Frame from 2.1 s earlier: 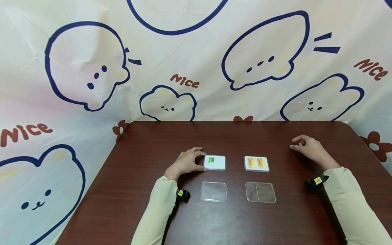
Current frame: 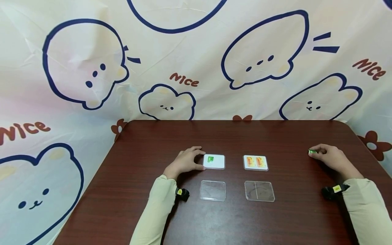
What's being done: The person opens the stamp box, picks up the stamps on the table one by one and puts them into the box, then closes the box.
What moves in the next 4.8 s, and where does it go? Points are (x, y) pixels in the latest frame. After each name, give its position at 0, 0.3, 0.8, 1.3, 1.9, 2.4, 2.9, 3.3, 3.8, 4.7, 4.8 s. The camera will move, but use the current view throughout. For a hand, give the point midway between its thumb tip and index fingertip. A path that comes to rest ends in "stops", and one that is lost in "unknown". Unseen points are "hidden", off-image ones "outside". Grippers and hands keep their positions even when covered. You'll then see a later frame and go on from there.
small green stamp: (312, 152) (306, 151) (287, 147) (267, 142) (245, 146) (229, 149) (222, 157) (220, 159) stops
right hand: (304, 152) (298, 151) (280, 148) (260, 144) (239, 147) (223, 151) (215, 158) (213, 161) (212, 161) (214, 163) (215, 165)

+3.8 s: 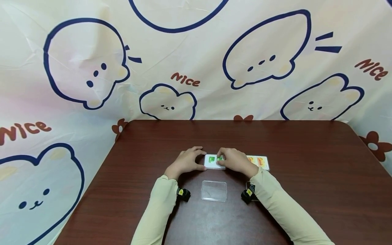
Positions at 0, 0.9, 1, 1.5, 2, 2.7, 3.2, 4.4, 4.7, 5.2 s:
clear plastic box lid: (214, 191) (214, 191) (214, 191) (214, 191) (214, 191) (214, 190) (214, 188) (215, 161) stops
right hand: (213, 161) (216, 163) (216, 165) (216, 176) (214, 188) (214, 188) (216, 186) (217, 162) stops

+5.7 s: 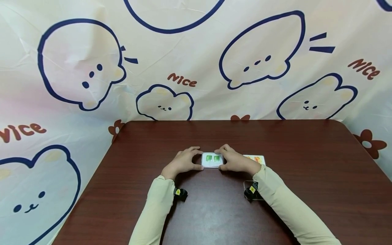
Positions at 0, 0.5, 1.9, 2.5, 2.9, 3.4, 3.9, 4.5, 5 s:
clear plastic box lid: (258, 191) (258, 191) (258, 191) (258, 191) (258, 191) (258, 190) (258, 191) (259, 186) (258, 170)
right hand: (212, 159) (212, 160) (218, 158) (242, 169) (252, 184) (256, 191) (258, 192) (259, 186) (257, 168)

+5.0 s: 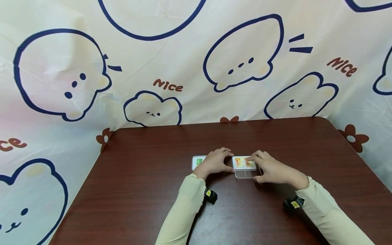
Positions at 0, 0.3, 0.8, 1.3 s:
clear plastic box lid: (247, 170) (245, 164) (244, 162) hidden

